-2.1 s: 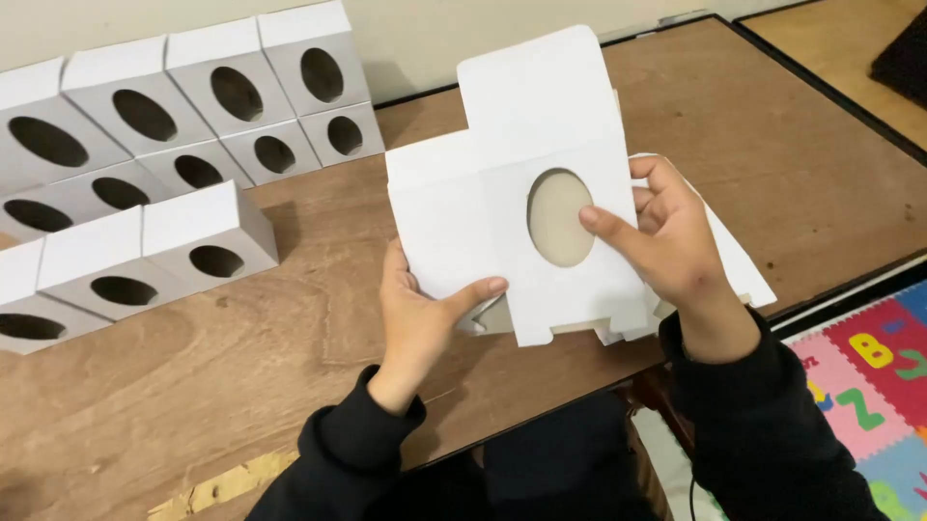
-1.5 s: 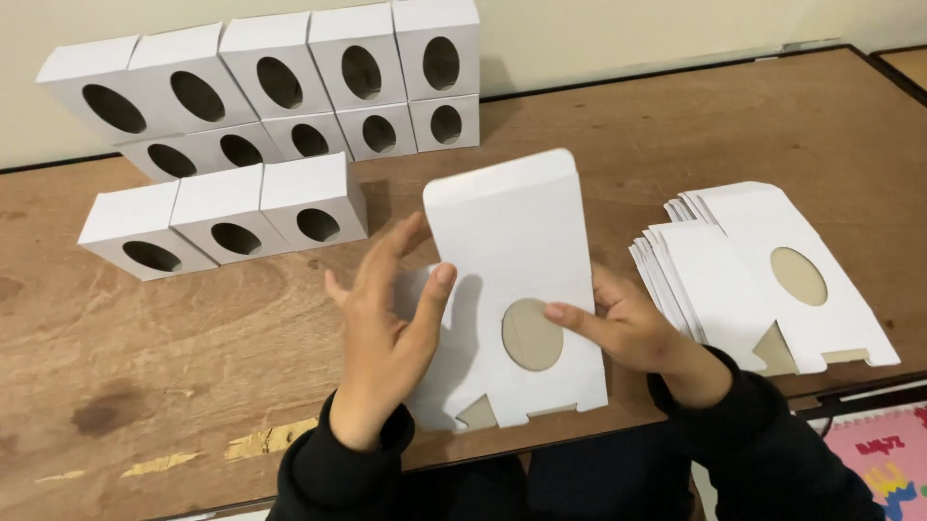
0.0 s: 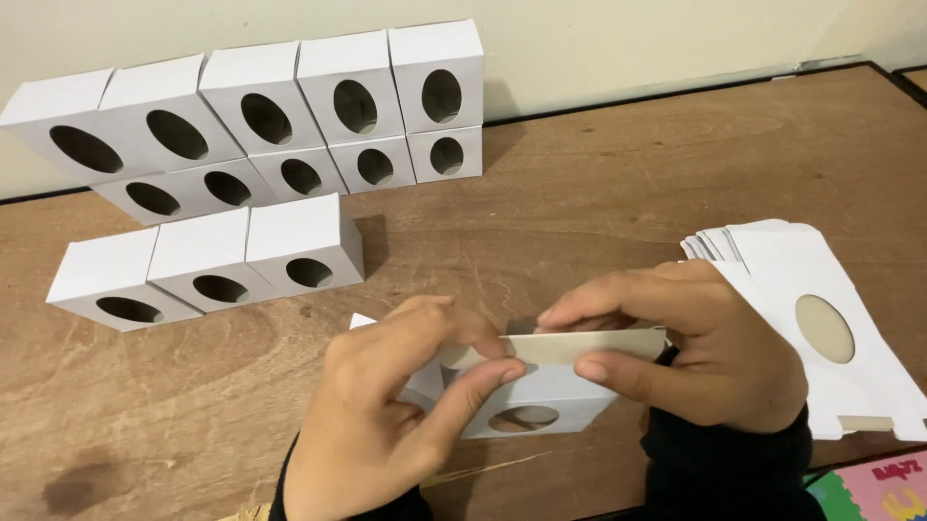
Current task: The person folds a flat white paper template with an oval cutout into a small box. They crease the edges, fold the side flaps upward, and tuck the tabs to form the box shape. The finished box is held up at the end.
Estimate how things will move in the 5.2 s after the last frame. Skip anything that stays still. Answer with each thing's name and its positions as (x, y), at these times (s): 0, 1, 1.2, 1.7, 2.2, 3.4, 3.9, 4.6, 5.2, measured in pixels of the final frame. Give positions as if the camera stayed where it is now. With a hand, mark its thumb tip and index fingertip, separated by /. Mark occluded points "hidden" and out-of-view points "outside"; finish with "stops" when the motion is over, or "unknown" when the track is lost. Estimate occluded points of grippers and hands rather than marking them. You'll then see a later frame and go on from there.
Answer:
white paper box template with oval cutout: (514, 379) (528, 383) (540, 376) (539, 381) (566, 401) (558, 365) (539, 380) (542, 384) (511, 384)
left hand: (522, 369)/(508, 363) (533, 352)/(541, 351) (555, 369)/(544, 365) (554, 355)/(532, 374) (569, 388)/(544, 407) (532, 341)/(514, 359) (559, 361)/(536, 374) (579, 404)/(565, 350) (557, 348)/(556, 356)
right hand: (582, 364)/(549, 324) (562, 336)/(567, 349) (572, 341)/(576, 354) (574, 344)/(577, 359) (615, 386)/(600, 356) (654, 296)/(639, 335) (573, 353)/(568, 352) (585, 345)/(622, 352) (575, 346)/(581, 354)

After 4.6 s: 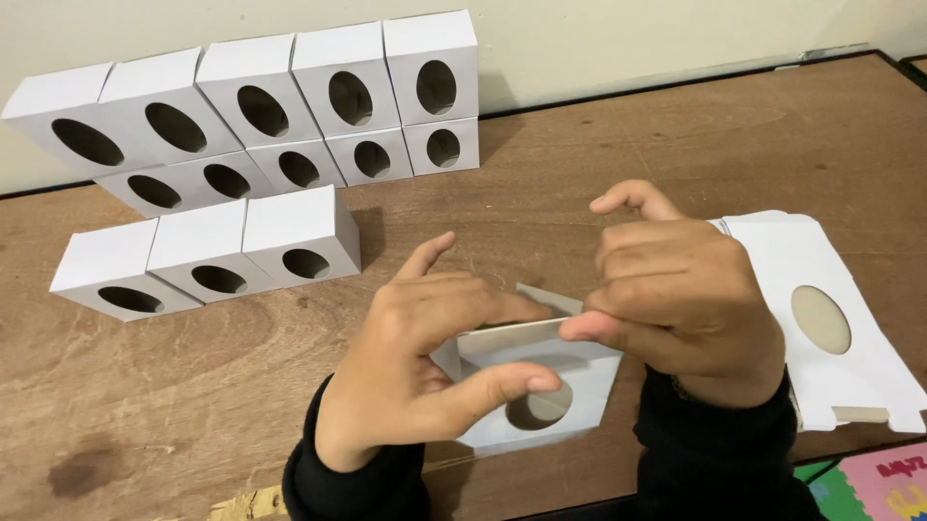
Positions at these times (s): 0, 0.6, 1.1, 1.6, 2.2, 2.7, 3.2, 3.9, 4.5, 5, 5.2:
white paper box template with oval cutout: (521, 369) (490, 369) (500, 362) (516, 363) (532, 369) (530, 366) (483, 243) (538, 248) (502, 203) (437, 216) (436, 218)
left hand: (555, 387)/(545, 336) (534, 333)/(536, 342) (525, 337)/(538, 342) (500, 347)/(501, 351) (539, 319)/(522, 337) (508, 320)/(477, 340) (373, 218)/(389, 195) (529, 307)/(539, 274) (554, 280)/(552, 262) (501, 230)/(494, 221) (494, 232)/(472, 239)
right hand: (564, 330)/(603, 338) (553, 330)/(561, 340) (566, 354)/(568, 339) (588, 364)/(613, 351) (566, 316)/(599, 334) (614, 291)/(605, 311) (565, 241)/(584, 121) (632, 178)/(595, 164) (596, 213)/(592, 185) (522, 252)/(558, 268) (510, 255)/(529, 252)

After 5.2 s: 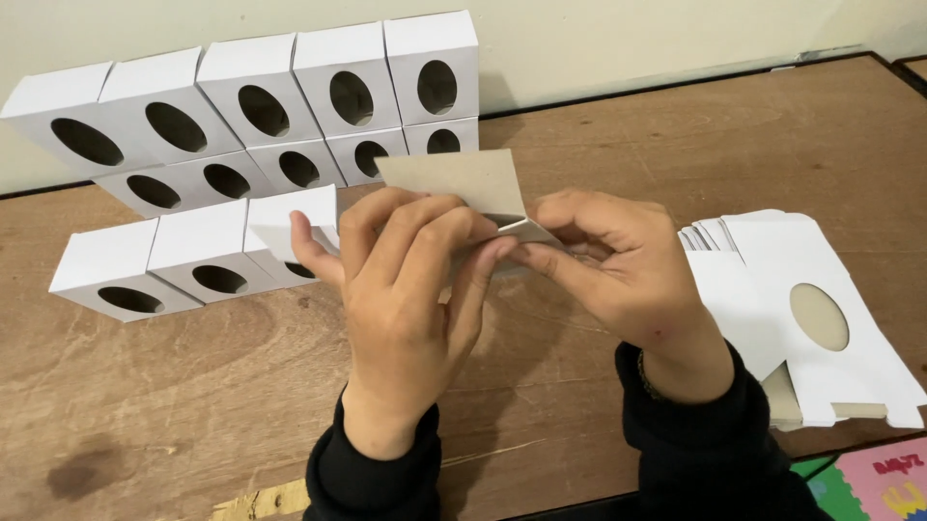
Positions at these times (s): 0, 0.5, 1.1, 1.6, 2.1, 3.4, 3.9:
white paper box template with oval cutout: (442, 217) (400, 242) (425, 249) (478, 270) (469, 269) (464, 263) (475, 267)
left hand: (500, 231)/(478, 238) (480, 258)/(474, 267) (510, 251)/(466, 290) (520, 279)/(508, 282) (507, 271)/(491, 291) (500, 281)/(470, 285) (490, 278)/(470, 276)
right hand: (515, 254)/(534, 251) (510, 265)/(504, 250) (516, 247)/(522, 251) (529, 283)/(541, 288) (522, 284)/(531, 281) (544, 280)/(538, 263) (550, 267)/(549, 262)

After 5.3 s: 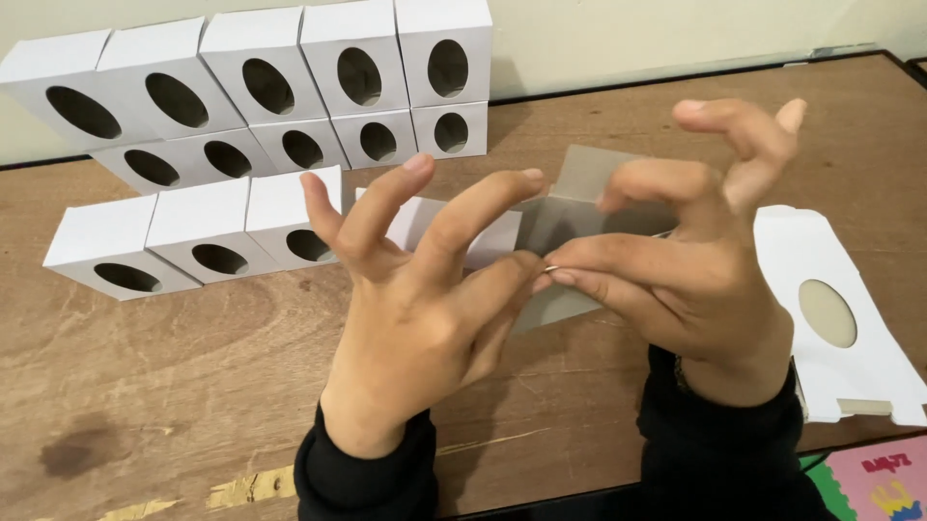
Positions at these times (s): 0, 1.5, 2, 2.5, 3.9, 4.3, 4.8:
white paper box template with oval cutout: (529, 243) (492, 247) (518, 245) (526, 261) (528, 249) (540, 233) (557, 215)
left hand: (557, 267)/(521, 287) (525, 288)/(496, 296) (576, 286)/(535, 291) (571, 296)/(514, 299) (485, 248)/(485, 299) (523, 266)/(503, 280) (462, 242)/(381, 138)
right hand: (572, 256)/(555, 272) (569, 287)/(566, 287) (585, 281)/(568, 283) (575, 280)/(572, 271) (558, 263)/(557, 248) (535, 265)/(534, 222) (601, 187)/(580, 204)

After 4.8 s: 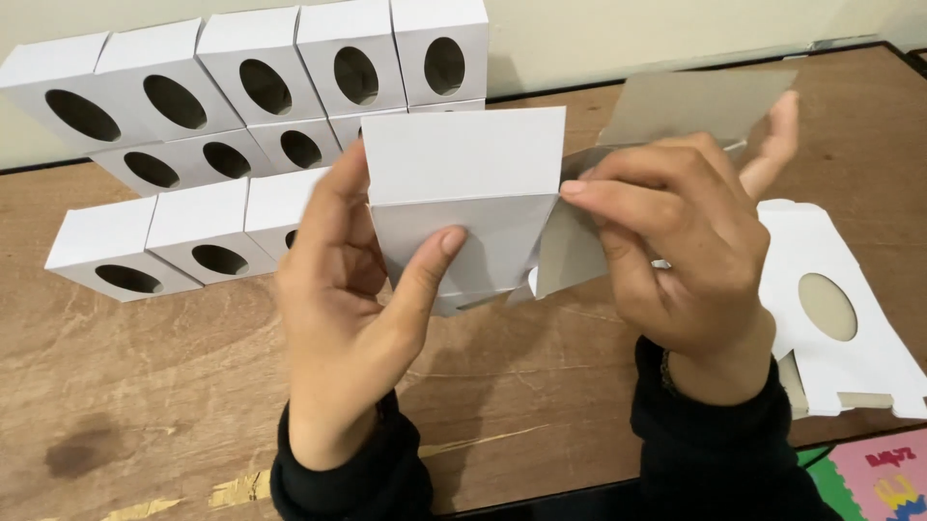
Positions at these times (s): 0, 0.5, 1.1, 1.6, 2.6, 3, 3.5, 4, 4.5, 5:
white paper box template with oval cutout: (547, 210) (539, 225) (517, 250) (522, 242) (524, 254) (525, 255) (539, 255) (542, 273) (530, 293) (527, 288)
left hand: (452, 239)/(370, 136) (442, 223)/(398, 151) (410, 199)/(373, 132) (436, 235)/(389, 170) (429, 255)/(442, 190) (439, 251)/(444, 208) (428, 278)/(437, 259) (517, 373)/(442, 271) (471, 264)/(430, 275) (497, 267)/(413, 283)
right hand: (592, 182)/(570, 199) (555, 245)/(562, 234) (529, 273)/(551, 291) (538, 238)/(564, 213) (566, 215)/(542, 219) (554, 233)/(539, 230) (549, 250)/(538, 246) (566, 252)/(548, 254) (555, 256)/(531, 256) (540, 272)/(516, 266)

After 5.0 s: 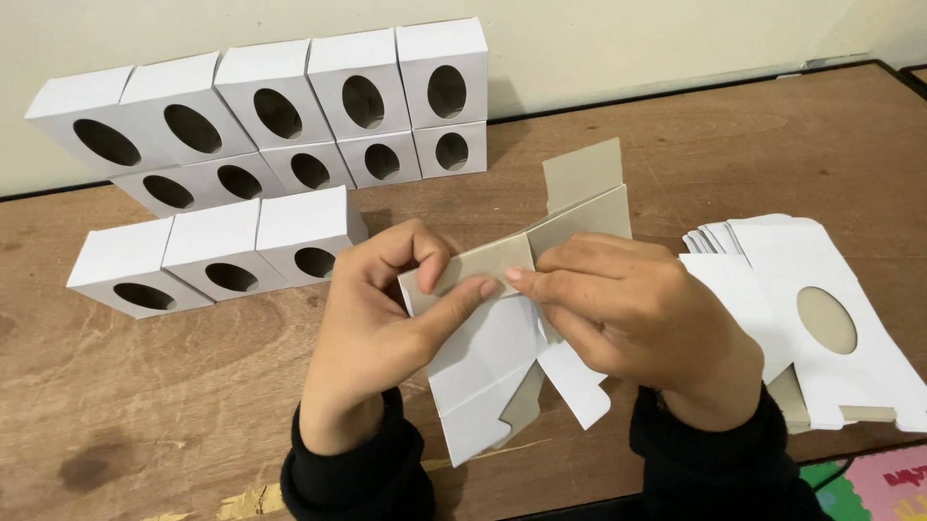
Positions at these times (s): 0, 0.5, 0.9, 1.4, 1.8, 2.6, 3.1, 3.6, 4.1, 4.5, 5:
white paper box template with oval cutout: (521, 301) (542, 277) (552, 256) (570, 253) (574, 239) (557, 245) (552, 259) (555, 259) (550, 273) (557, 260) (570, 239)
left hand: (493, 281)/(413, 297) (465, 281)/(435, 320) (479, 273)/(448, 325) (500, 257)/(477, 308) (518, 258)/(521, 249) (525, 243)/(523, 261) (517, 248)/(512, 258) (521, 253)/(506, 264) (497, 256)/(497, 266) (516, 260)/(504, 262) (512, 257)/(486, 261)
right hand: (534, 285)/(511, 280) (585, 318)/(576, 291) (552, 260)/(560, 245) (561, 254)/(588, 255) (569, 219)/(574, 239) (547, 230)/(546, 240) (528, 245)/(543, 241) (537, 245)/(549, 247) (526, 274)/(527, 246) (546, 244)/(552, 258) (569, 233)/(546, 258)

